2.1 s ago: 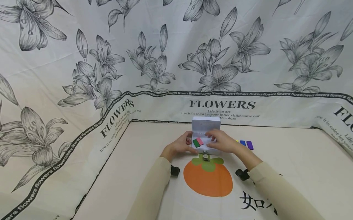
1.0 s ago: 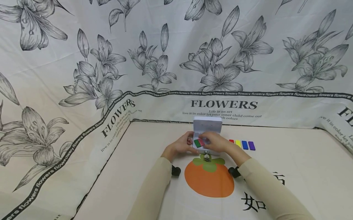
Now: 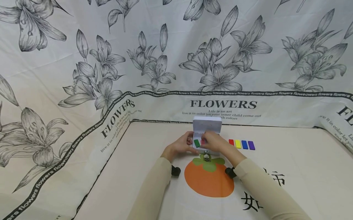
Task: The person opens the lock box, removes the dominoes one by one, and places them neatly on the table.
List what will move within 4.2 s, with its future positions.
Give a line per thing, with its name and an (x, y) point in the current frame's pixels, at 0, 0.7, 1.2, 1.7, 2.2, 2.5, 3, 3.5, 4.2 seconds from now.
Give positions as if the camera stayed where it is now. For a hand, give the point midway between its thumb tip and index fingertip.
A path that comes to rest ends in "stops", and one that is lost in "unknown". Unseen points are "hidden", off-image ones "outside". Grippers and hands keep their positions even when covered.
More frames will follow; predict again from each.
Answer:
pink domino: (203, 142) (206, 141) (205, 141) (208, 138) (215, 137) (221, 136) (235, 136) (247, 137) (259, 140)
right hand: (207, 144) (209, 144) (208, 142) (211, 139) (218, 137) (225, 136) (238, 136) (250, 138) (260, 141)

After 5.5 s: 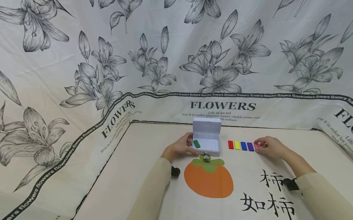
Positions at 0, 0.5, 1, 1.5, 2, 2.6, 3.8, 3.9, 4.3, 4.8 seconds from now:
right hand: (259, 147) (263, 145) (251, 140) (232, 141) (218, 141) (209, 142) (202, 143) stops

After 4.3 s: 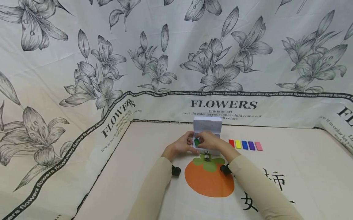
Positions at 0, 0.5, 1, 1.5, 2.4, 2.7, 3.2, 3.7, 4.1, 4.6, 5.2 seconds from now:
green domino: (197, 142) (197, 142) (200, 140) (206, 138) (219, 138) (225, 138) (237, 138) (249, 139) (259, 140) (265, 143) (265, 145)
right hand: (201, 142) (201, 142) (204, 141) (211, 139) (223, 139) (229, 139) (240, 140) (252, 141) (262, 142) (269, 145) (269, 146)

